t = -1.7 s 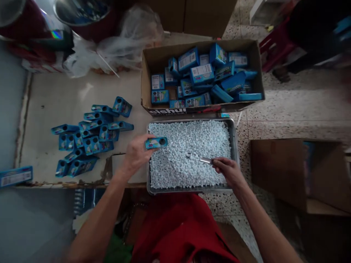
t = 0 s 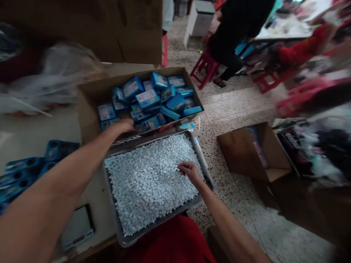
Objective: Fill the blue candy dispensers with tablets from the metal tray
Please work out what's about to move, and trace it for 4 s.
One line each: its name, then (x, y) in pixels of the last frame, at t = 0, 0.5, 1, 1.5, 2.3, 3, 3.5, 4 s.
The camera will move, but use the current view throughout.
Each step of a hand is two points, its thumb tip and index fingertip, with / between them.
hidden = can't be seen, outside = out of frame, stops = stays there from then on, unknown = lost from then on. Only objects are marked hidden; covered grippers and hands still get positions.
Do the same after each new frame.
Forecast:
long narrow metal scoop: (178, 169) (180, 173) (167, 170) (188, 170) (172, 176) (183, 175) (174, 179) (164, 182)
blue candy dispenser: (151, 123) (116, 165) (140, 179) (141, 178) (141, 183) (142, 183) (128, 191) (139, 188)
left hand: (147, 121)/(137, 123) (121, 173)/(110, 164) (137, 184)/(136, 176) (141, 184)/(138, 175) (138, 190)/(140, 179) (141, 188)/(143, 178) (128, 197)/(128, 186) (133, 197)/(142, 183)
right hand: (178, 167)/(178, 168) (193, 173)/(192, 172) (178, 165)/(177, 165) (201, 170)/(197, 168) (184, 173)/(183, 171) (197, 175)/(193, 173) (177, 175)/(176, 174) (173, 177)/(171, 176)

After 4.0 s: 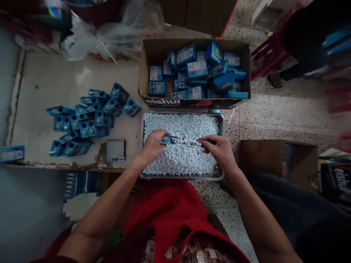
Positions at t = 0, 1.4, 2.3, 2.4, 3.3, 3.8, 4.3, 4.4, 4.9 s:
long narrow metal scoop: (190, 142) (187, 141) (212, 147) (207, 144) (196, 146) (187, 141) (184, 143) (181, 143) (213, 153)
blue candy dispenser: (167, 140) (163, 139) (118, 122) stops
blue candy dispenser: (157, 88) (157, 88) (157, 88) (157, 88) (160, 113) (162, 132) (169, 136) (168, 137) (163, 140)
left hand: (161, 144)/(170, 137) (158, 145)/(164, 137) (120, 124)/(111, 116) (120, 118)/(110, 109) unknown
right hand: (200, 140)/(198, 140) (198, 140)/(197, 139) (220, 148)/(218, 148) (210, 143)/(208, 144) (208, 150)/(205, 149) (202, 142)/(200, 142) (190, 142)/(187, 142) (188, 142)/(185, 143) (224, 156)/(221, 155)

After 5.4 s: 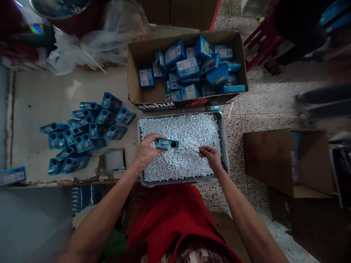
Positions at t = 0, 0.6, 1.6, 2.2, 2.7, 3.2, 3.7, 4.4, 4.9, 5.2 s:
long narrow metal scoop: (194, 151) (190, 144) (191, 147) (182, 146) (206, 150) (187, 146) (179, 147) (214, 156) (192, 150) (191, 152)
blue candy dispenser: (167, 144) (165, 143) (156, 142) (162, 143) (158, 141) (159, 141) (160, 143) (122, 137) (123, 134) (124, 132)
blue candy dispenser: (173, 96) (173, 96) (173, 96) (173, 96) (173, 96) (173, 96) (173, 96) (173, 96) (173, 96) (167, 90)
left hand: (168, 148)/(164, 139) (166, 146)/(166, 139) (156, 146)/(153, 138) (163, 147)/(163, 139) (159, 146)/(153, 137) (158, 147)/(156, 138) (159, 148)/(157, 139) (125, 140)/(118, 136) (149, 99)/(147, 96) unknown
right hand: (199, 148)/(199, 148) (203, 142)/(200, 142) (200, 147)/(199, 146) (195, 144)/(190, 144) (212, 150)/(211, 150) (203, 147)/(202, 146) (193, 146)/(187, 145) (225, 159)/(225, 159) (192, 146)/(191, 148) (201, 154)/(199, 154)

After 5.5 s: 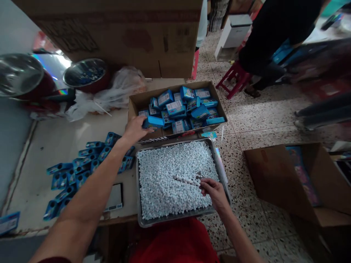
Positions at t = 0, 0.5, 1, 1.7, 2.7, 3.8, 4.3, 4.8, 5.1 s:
long narrow metal scoop: (189, 181) (182, 176) (182, 181) (190, 177) (210, 167) (178, 174) (202, 175) (188, 177) (178, 176)
blue candy dispenser: (154, 122) (153, 167) (159, 170) (165, 172) (154, 173) (160, 175) (157, 170) (149, 180) (156, 179)
left hand: (154, 131)/(149, 125) (150, 165)/(152, 169) (160, 174)/(157, 169) (165, 183)/(162, 170) (155, 178)/(151, 170) (157, 180)/(158, 178) (158, 177)/(152, 170) (149, 186)/(145, 179) (153, 186)/(152, 179)
right hand: (201, 182)/(200, 182) (194, 176)/(194, 175) (191, 180)/(192, 179) (197, 172)/(198, 171) (214, 167)/(214, 167) (188, 171)/(185, 170) (213, 175)/(211, 174) (190, 173)/(190, 172) (188, 174)/(188, 173)

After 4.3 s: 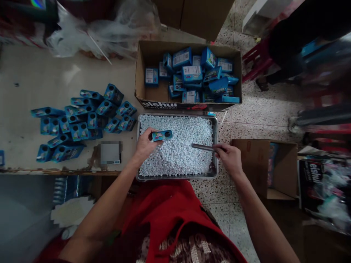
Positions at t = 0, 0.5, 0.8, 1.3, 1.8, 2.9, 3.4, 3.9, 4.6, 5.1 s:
long narrow metal scoop: (205, 148) (188, 148) (184, 144) (188, 142) (191, 150) (186, 145) (207, 157) (185, 148) (184, 150) (186, 152)
blue candy dispenser: (162, 135) (153, 143) (160, 144) (166, 142) (159, 142) (156, 148) (121, 147) (128, 122) stops
blue candy dispenser: (151, 76) (151, 76) (151, 76) (151, 76) (151, 76) (151, 76) (151, 76) (151, 76) (154, 92) (157, 102)
left hand: (164, 141)/(158, 134) (154, 148)/(150, 141) (159, 148)/(158, 142) (163, 146)/(163, 140) (162, 148)/(156, 140) (155, 151)/(153, 144) (125, 151)/(117, 146) unknown
right hand: (216, 149)/(214, 148) (192, 145)/(191, 145) (196, 143)/(194, 142) (198, 142)/(195, 141) (195, 149)/(194, 150) (199, 146)/(197, 145) (215, 162)/(215, 160) (184, 144)/(183, 147) (194, 153)/(191, 154) (195, 154)/(193, 155)

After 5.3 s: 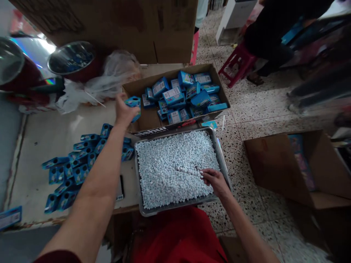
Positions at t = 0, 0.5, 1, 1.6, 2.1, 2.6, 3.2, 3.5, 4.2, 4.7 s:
long narrow metal scoop: (190, 171) (181, 170) (173, 174) (199, 162) (185, 164) (176, 170) (204, 171) (189, 171) (178, 176) (197, 167)
blue candy dispenser: (133, 107) (153, 169) (168, 174) (139, 179) (149, 173) (163, 173) (150, 177) (153, 175) (165, 173) (159, 177)
left hand: (141, 108)/(125, 97) (158, 173)/(155, 162) (169, 180)/(171, 171) (144, 181)/(138, 175) (153, 178)/(150, 170) (163, 177)/(164, 169) (155, 181)/(151, 172) (157, 179)/(153, 171) (165, 179)/(167, 170) (159, 184)/(160, 174)
right hand: (201, 173)/(200, 174) (197, 171)/(197, 168) (178, 175)/(176, 178) (201, 162)/(201, 163) (197, 164)/(196, 164) (186, 165)/(183, 165) (210, 172)/(211, 172) (193, 168)/(193, 168) (191, 173)/(185, 174) (201, 167)/(202, 166)

